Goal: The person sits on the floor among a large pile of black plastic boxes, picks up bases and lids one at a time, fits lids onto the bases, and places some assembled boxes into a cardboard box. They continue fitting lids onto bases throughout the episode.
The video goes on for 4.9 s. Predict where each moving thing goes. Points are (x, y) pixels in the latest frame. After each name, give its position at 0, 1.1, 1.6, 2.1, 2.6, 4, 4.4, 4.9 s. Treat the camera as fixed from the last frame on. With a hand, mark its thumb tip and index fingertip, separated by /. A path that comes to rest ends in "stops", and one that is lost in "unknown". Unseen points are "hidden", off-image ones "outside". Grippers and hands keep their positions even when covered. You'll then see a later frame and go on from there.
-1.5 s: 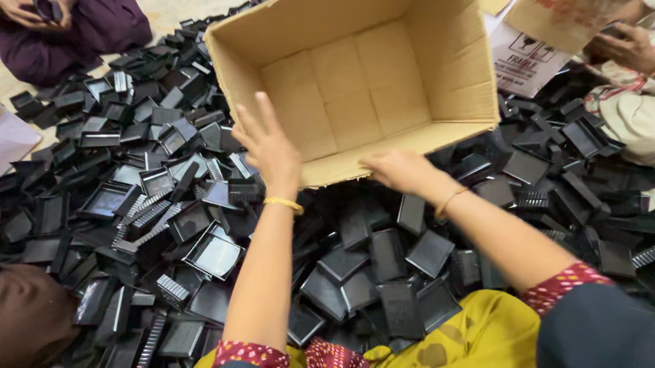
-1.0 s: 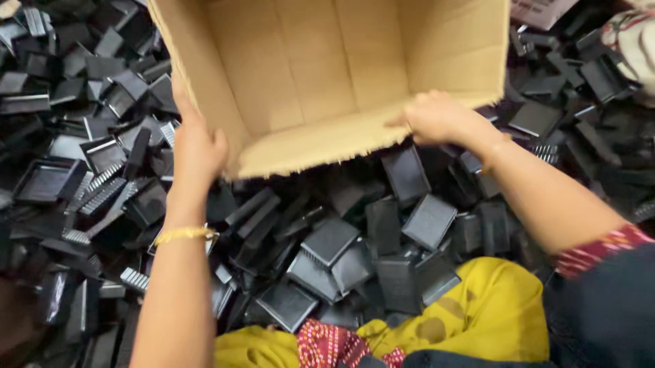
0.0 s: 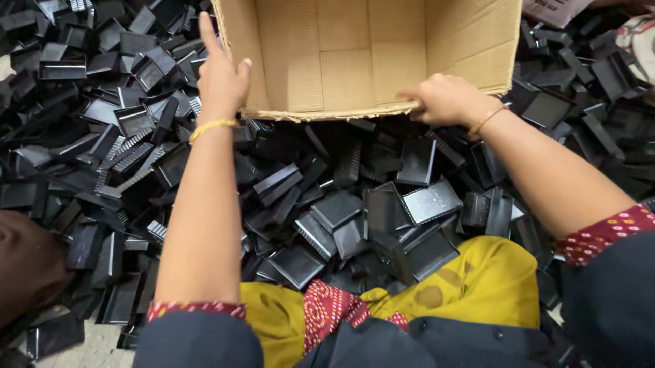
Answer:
open cardboard box: (363, 51) (365, 95) stops
black plastic box base: hidden (329, 219) (360, 245) (345, 269) (340, 275) hidden hidden hidden
black ribbed plastic lid: hidden (371, 200) (377, 246) (358, 264) (344, 287) hidden hidden hidden
black plastic box base: hidden hidden hidden (315, 230) (315, 230) (332, 266) (331, 259) (353, 112)
black ribbed plastic lid: hidden hidden hidden (354, 235) (354, 235) (345, 261) (337, 270) (357, 116)
left hand: (253, 48)/outside (343, 214)/(332, 175) (337, 217)/(353, 208) (317, 246)/(335, 233) (314, 251)/(310, 268) (305, 242)/(326, 223) (311, 229)/(302, 246) (306, 176)/(282, 168)
right hand: (411, 114)/(397, 91) (351, 219)/(366, 177) (384, 273)/(395, 259) (362, 301)/(362, 259) (366, 297)/(354, 267) (349, 291)/(351, 250) (360, 276)/(350, 255) (402, 110)/(410, 119)

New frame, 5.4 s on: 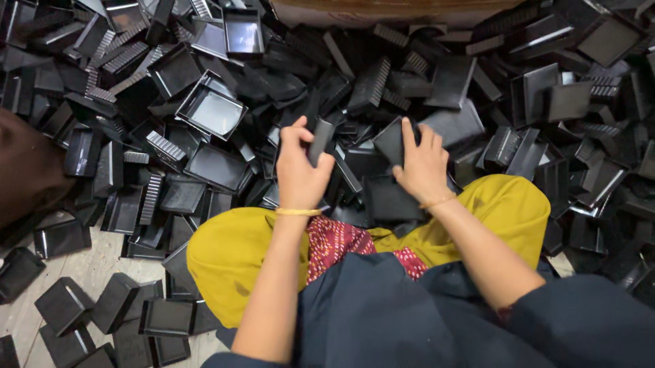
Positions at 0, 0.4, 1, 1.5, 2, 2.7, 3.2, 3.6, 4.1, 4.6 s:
black plastic box base: (319, 141) (325, 188) (342, 201) (362, 206) (378, 229) hidden hidden hidden hidden hidden
black ribbed plastic lid: (394, 141) (410, 166) (405, 188) (376, 205) (386, 223) hidden hidden hidden hidden hidden
black plastic box base: hidden hidden hidden (382, 170) (382, 170) (382, 170) (376, 178) (370, 200) (370, 205) (382, 220)
black ribbed plastic lid: (454, 125) (454, 125) (454, 125) (454, 125) (454, 125) (454, 125) (460, 118) (378, 198) (376, 198) (385, 211)
left hand: (325, 154)/(308, 138) (282, 170)/(298, 141) (296, 173)/(329, 157) (326, 170)/(354, 157) (365, 187)/(359, 190) (353, 191)/(361, 165) (355, 185)/(357, 180) (351, 167)/(366, 154) (342, 166)/(355, 152) (362, 177)/(372, 168)
right hand: (390, 169)/(406, 117) (418, 164)/(433, 125) (406, 204)/(422, 181) (380, 238)/(389, 191) (394, 240)/(377, 216) (459, 6)/outside (457, 146)/(469, 95) (370, 228)/(381, 176) (370, 217)/(382, 171) (386, 221)/(375, 193)

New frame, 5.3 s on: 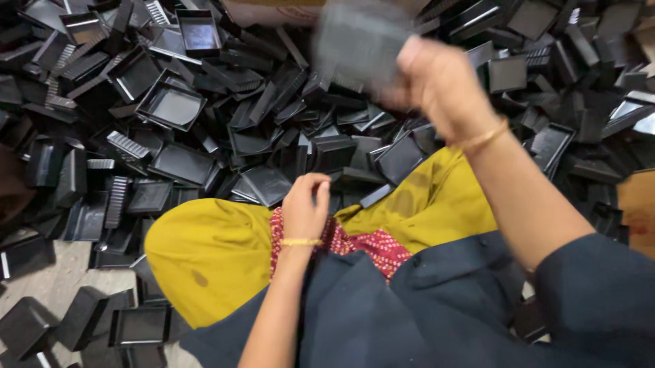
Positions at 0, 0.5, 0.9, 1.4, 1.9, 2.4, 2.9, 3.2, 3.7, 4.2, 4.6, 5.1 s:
black plastic box base: hidden (324, 192) (356, 221) (355, 220) (361, 221) (360, 222) hidden hidden hidden hidden hidden hidden
black ribbed plastic lid: hidden (358, 137) (374, 217) (368, 213) (369, 217) (361, 231) hidden hidden hidden hidden hidden hidden
black plastic box base: hidden hidden (337, 150) (337, 150) (337, 150) (337, 150) (337, 148) (271, 153) (319, 198) (335, 207) (340, 229) (336, 125)
black ribbed plastic lid: hidden hidden hidden hidden hidden hidden hidden (344, 167) (333, 194) (341, 201) (347, 225) (338, 119)
left hand: (327, 185)/(323, 179) (299, 191)/(300, 174) (330, 186)/(361, 178) (323, 189)/(349, 177) (335, 190)/(356, 176) (340, 190)/(328, 211) (331, 149)/(331, 132) (257, 161)/(232, 134) (289, 174)/(311, 159) (302, 178)/(326, 177) (304, 181)/(317, 200) (258, 168)/(249, 167)
right hand: (402, 54)/(393, 75) (358, 148)/(361, 128) (391, 195)/(389, 177) (371, 238)/(377, 196) (375, 242)/(372, 203) (369, 235)/(367, 219) (390, 66)/(385, 75) (325, 199)/(326, 171) (337, 231)/(342, 183) (359, 220)/(342, 193) (359, 229)/(337, 222) (355, 128)/(366, 126)

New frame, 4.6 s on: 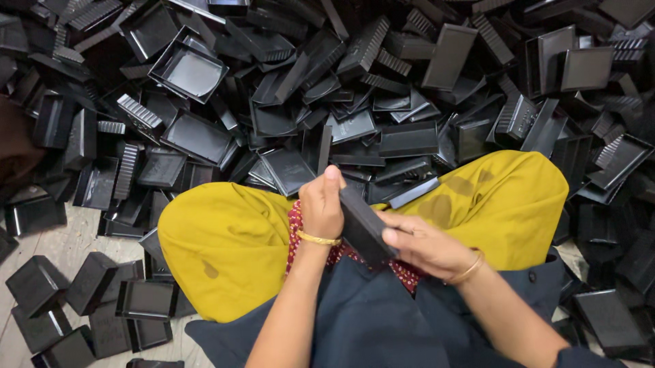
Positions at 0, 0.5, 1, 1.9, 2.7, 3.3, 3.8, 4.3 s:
black plastic box base: (361, 227) (372, 110) hidden hidden hidden hidden hidden hidden
black ribbed plastic lid: (369, 223) (375, 104) hidden hidden hidden hidden hidden hidden
black plastic box base: (289, 171) (293, 170) (317, 158) (335, 188) hidden hidden hidden hidden
black ribbed plastic lid: hidden hidden (333, 171) (345, 182) hidden hidden hidden hidden
black plastic box half: hidden hidden hidden hidden hidden (422, 155) (403, 161) (399, 162)
left hand: (329, 170)/(339, 190) (278, 146)/(268, 144) (330, 156)/(312, 137) (313, 150)/(340, 141) (379, 169)/(375, 169) (279, 142)/(298, 128) (278, 134)/(307, 118) (286, 133)/(315, 118)
right hand: (384, 232)/(358, 216) (394, 117)/(406, 114) (326, 196)/(335, 154) (358, 203)/(352, 173) outside/(484, 3) (403, 176)/(400, 140) (410, 160)/(424, 152) (384, 53)/(335, 17)

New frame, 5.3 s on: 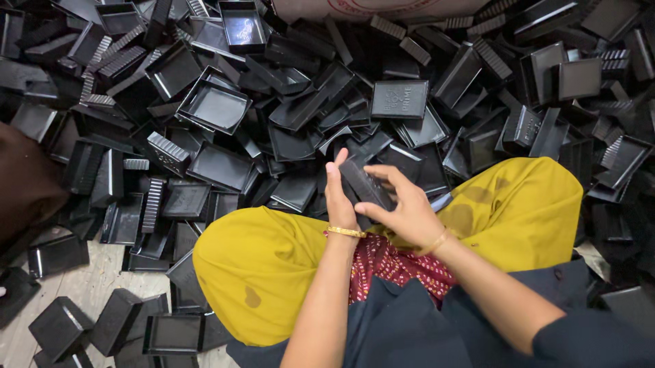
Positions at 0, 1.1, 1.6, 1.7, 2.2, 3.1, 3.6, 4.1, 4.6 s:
black plastic box base: hidden (332, 153) (343, 191) (358, 193) (355, 202) hidden hidden hidden hidden
black ribbed plastic lid: (402, 164) (402, 164) (413, 159) (396, 154) (362, 197) hidden hidden hidden hidden
black plastic box base: hidden hidden hidden hidden hidden (336, 154) (335, 174) (360, 190) (363, 198)
black ribbed plastic lid: hidden hidden hidden hidden (419, 166) (419, 166) (391, 168) (382, 177) (373, 193)
left hand: (328, 167)/(347, 151) (332, 151)/(325, 140) (304, 172)/(314, 160) (314, 157)/(339, 146) (321, 170)/(351, 167) (337, 170)/(327, 141) (325, 187)/(307, 152) (337, 165)/(360, 156) (332, 169)/(357, 159)
right hand: (362, 210)/(369, 169) (452, 36)/(442, 17) (415, 186)/(412, 133) (390, 186)/(403, 134) (374, 219)/(370, 195) (470, 56)/(455, 53) (404, 175)/(413, 155) (391, 197)/(391, 167) (375, 216)/(382, 173)

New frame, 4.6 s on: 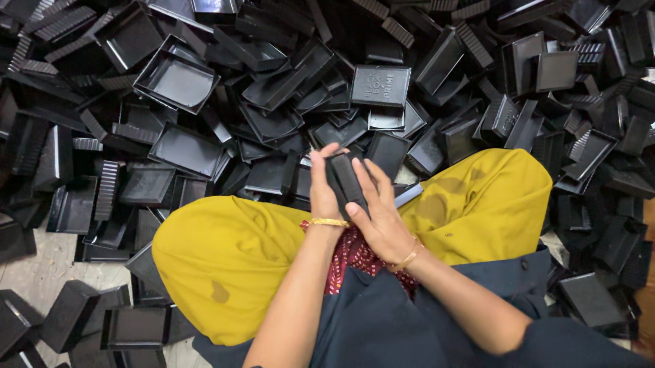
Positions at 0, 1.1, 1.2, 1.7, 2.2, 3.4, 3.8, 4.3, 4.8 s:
black plastic box base: (340, 186) (397, 33) hidden hidden hidden hidden hidden hidden hidden
black ribbed plastic lid: (350, 181) (401, 24) hidden hidden hidden hidden hidden hidden hidden
black plastic box base: hidden (336, 145) (330, 128) (312, 155) (326, 172) hidden hidden hidden hidden
black ribbed plastic lid: (386, 155) (386, 155) (386, 155) (362, 168) (341, 168) hidden hidden hidden hidden
left hand: (309, 154)/(335, 145) (348, 138)/(331, 131) (356, 147)/(338, 122) (306, 162)/(291, 126) (296, 147)/(319, 133) (276, 146)/(285, 140) (537, 202)/(542, 189) (491, 160)/(531, 144) (354, 100)/(377, 79)
right hand: (352, 204)/(360, 161) (428, 42)/(437, 46) (445, 1)/(447, 3) (360, 177)/(359, 146) (344, 200)/(352, 165) (439, 8)/outside (612, 272)/(629, 268) (548, 142)/(579, 142) (391, 73)/(413, 29)

